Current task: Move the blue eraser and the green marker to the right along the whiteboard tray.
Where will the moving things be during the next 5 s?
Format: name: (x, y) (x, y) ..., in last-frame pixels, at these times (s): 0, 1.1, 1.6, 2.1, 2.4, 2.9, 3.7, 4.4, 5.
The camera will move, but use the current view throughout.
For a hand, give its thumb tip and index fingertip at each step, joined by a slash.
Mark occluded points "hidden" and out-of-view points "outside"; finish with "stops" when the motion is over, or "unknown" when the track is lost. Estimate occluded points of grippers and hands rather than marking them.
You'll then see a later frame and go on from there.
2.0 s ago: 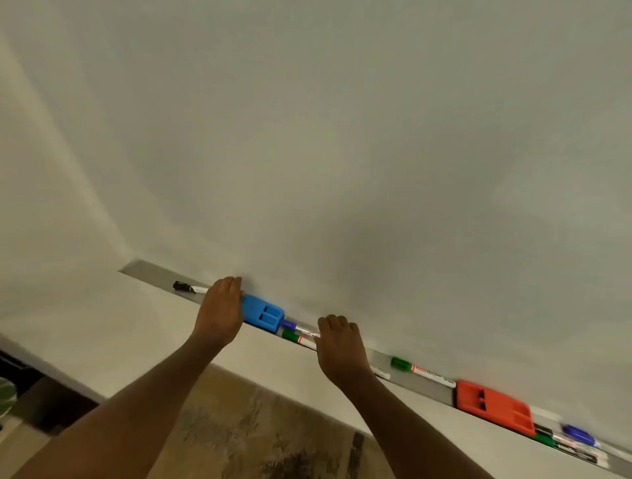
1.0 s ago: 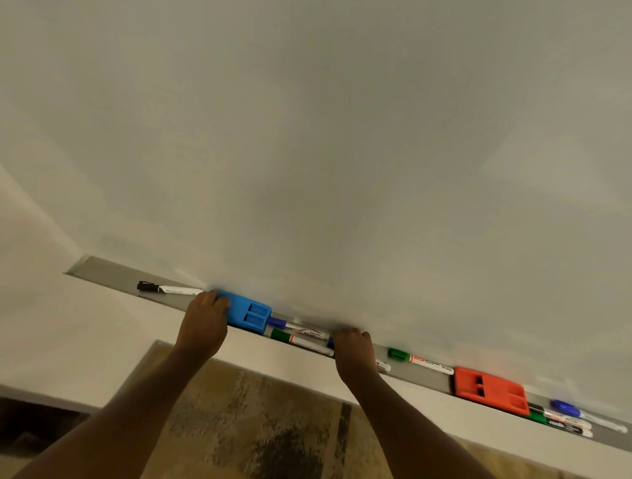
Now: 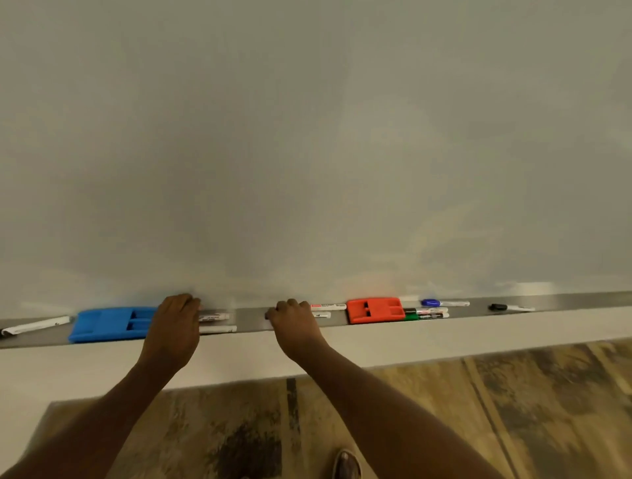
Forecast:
blue-capped marker with blue print: (301, 315) (472, 309) (478, 312) stops
left hand: (188, 329)/(190, 317) (384, 308)/(374, 311) (397, 316)/(398, 314) (406, 322)/(406, 322) (403, 329)/(409, 328) (401, 340)/(408, 334) (407, 348)/(410, 338) (409, 323)/(405, 319) (411, 328)/(410, 322)
right hand: (281, 320)/(275, 311) (459, 314)/(452, 306) (464, 316)/(462, 312) (461, 317)/(458, 315) (462, 318)/(460, 315) (438, 312)/(434, 308) (447, 324)/(446, 322) (454, 318)/(450, 315) (451, 317)/(445, 310)

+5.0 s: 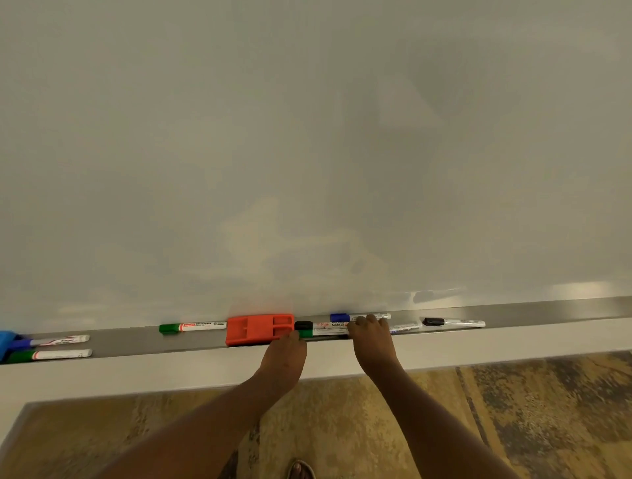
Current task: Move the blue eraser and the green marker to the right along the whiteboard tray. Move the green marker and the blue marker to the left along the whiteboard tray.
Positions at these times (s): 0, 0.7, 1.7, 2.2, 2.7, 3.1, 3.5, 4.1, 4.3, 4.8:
green-capped marker with black label: (327, 332) (323, 335) (282, 331) (209, 343) (202, 338) (200, 339) (194, 336) (186, 335) stops
left hand: (292, 350)/(298, 342) (295, 354)/(301, 342) (261, 338)/(264, 322) (169, 354)/(178, 338) (159, 345)/(170, 338) (157, 346)/(168, 340) (161, 339)/(168, 336) (154, 339)/(155, 334) (139, 342)/(142, 343) (39, 352)/(47, 343)
right hand: (354, 335)/(352, 325) (333, 339)/(334, 322) (300, 355)/(298, 337) (237, 363)/(229, 352) (226, 362)/(219, 347) (221, 363)/(214, 347) (218, 360)/(209, 345) (214, 364)/(208, 343) (208, 364)/(199, 344) (123, 363)/(122, 357)

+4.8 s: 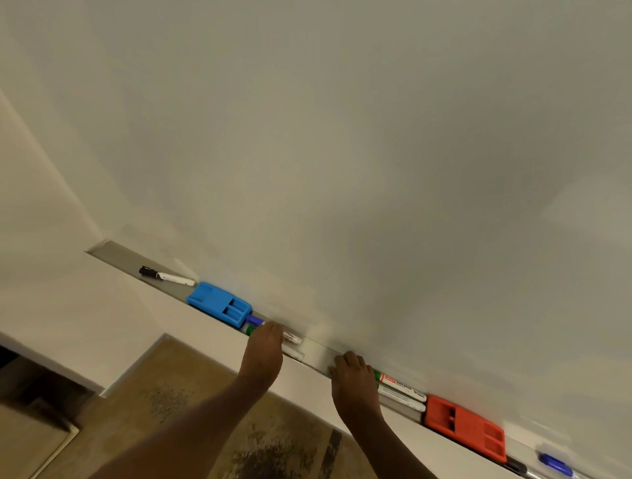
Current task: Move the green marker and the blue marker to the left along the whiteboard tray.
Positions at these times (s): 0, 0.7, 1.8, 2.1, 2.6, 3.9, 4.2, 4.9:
green-capped marker with red label: (284, 349) (276, 343) (332, 377) (373, 394) (394, 401) stops
left hand: (277, 341)/(281, 335) (246, 338)/(252, 333) (298, 365)/(302, 366) (340, 387)/(340, 368) (370, 393)/(368, 383) (271, 340)/(275, 328) (267, 336)/(268, 330) (255, 333)/(258, 331)
right hand: (331, 387)/(333, 381) (296, 359)/(296, 351) (365, 402)/(356, 387) (405, 439)/(393, 416) (430, 451)/(419, 424) (330, 369)/(321, 364) (294, 343)/(292, 341) (288, 344)/(287, 337)

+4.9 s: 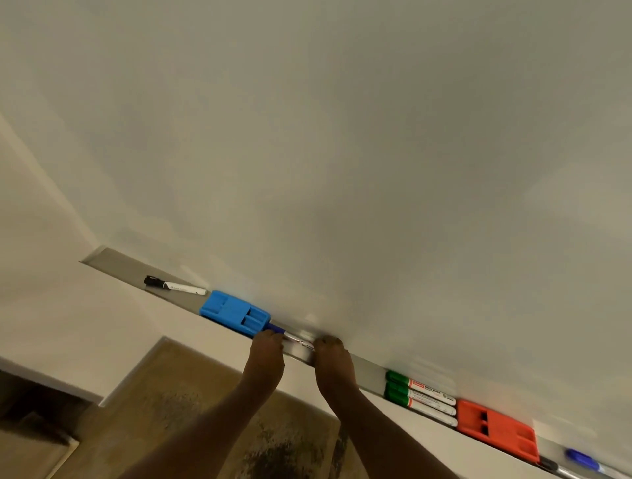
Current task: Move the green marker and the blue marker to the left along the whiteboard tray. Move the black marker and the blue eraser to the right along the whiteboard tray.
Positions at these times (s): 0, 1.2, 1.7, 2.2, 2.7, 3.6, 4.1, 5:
blue-capped marker with red print: (293, 338) (447, 395) (564, 449) (591, 471) (589, 472) (581, 472) stops
black-capped marker with red print: (563, 471) (563, 471) (563, 471) (563, 471) (563, 471) outside outside outside
left hand: (281, 345)/(283, 342) (411, 410)/(413, 387) (512, 450)/(529, 430) (537, 476)/(555, 467) (533, 476)/(551, 469) (549, 469)/(554, 460) (549, 471)/(552, 462) outside
right hand: (315, 355)/(313, 347) (479, 422)/(479, 408) outside/(593, 460) outside/(609, 478) outside/(610, 478) outside outside outside

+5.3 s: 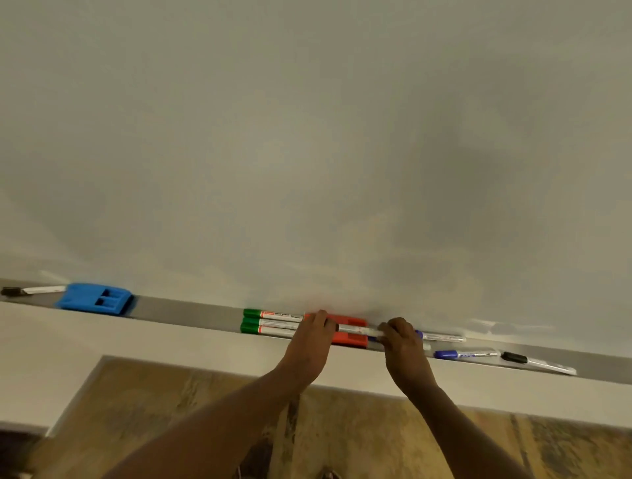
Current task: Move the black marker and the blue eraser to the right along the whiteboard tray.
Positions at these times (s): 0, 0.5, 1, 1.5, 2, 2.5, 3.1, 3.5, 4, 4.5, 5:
black-capped marker with red print: (357, 329) (243, 329) (222, 325) (228, 329) (218, 319) (216, 324) stops
left hand: (326, 335)/(331, 317) (203, 317)/(204, 325) (181, 314)/(181, 314) (184, 323)/(191, 318) (167, 342)/(168, 334) (142, 353)/(142, 344) (96, 354)/(96, 340) (17, 332)/(18, 318) outside (0, 295)/(12, 292) outside/(5, 290)
right hand: (382, 348)/(379, 334) (260, 337)/(257, 334) (236, 346)/(227, 333) (240, 358)/(232, 338) (214, 340)/(207, 329) (183, 345)/(176, 337) (153, 341)/(143, 333) (96, 325)/(82, 317) (31, 299)/(27, 294) (35, 297)/(40, 293) (44, 309)/(41, 295)

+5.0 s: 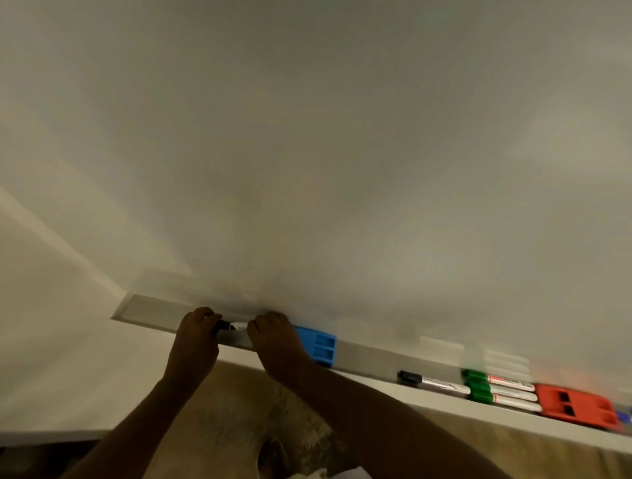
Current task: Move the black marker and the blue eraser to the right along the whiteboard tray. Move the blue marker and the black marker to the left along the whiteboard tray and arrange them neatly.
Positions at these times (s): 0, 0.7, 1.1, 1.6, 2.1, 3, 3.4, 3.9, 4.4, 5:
blue whiteboard eraser: (306, 344) (306, 344) (306, 344) (306, 344) (306, 344) (309, 344) (300, 342) (316, 344) (356, 355) (359, 356)
black-capped white marker: (241, 326) (367, 350) (416, 363) (434, 375) stops
left hand: (206, 345)/(219, 329) (336, 367)/(341, 349) (378, 385)/(390, 364) (409, 380)/(412, 377) (419, 375)/(419, 373) (309, 342)/(304, 345) (275, 342)/(270, 341) (294, 337)/(291, 344) (344, 353)/(335, 353) (346, 358)/(337, 358)
right hand: (263, 356)/(258, 339) (384, 373)/(384, 358) (436, 388)/(434, 375) (460, 412)/(457, 396) (465, 412)/(459, 396) (353, 386)/(352, 372) (330, 351)/(332, 351) (348, 351)/(349, 351) (391, 360)/(394, 358) (396, 367)/(398, 360)

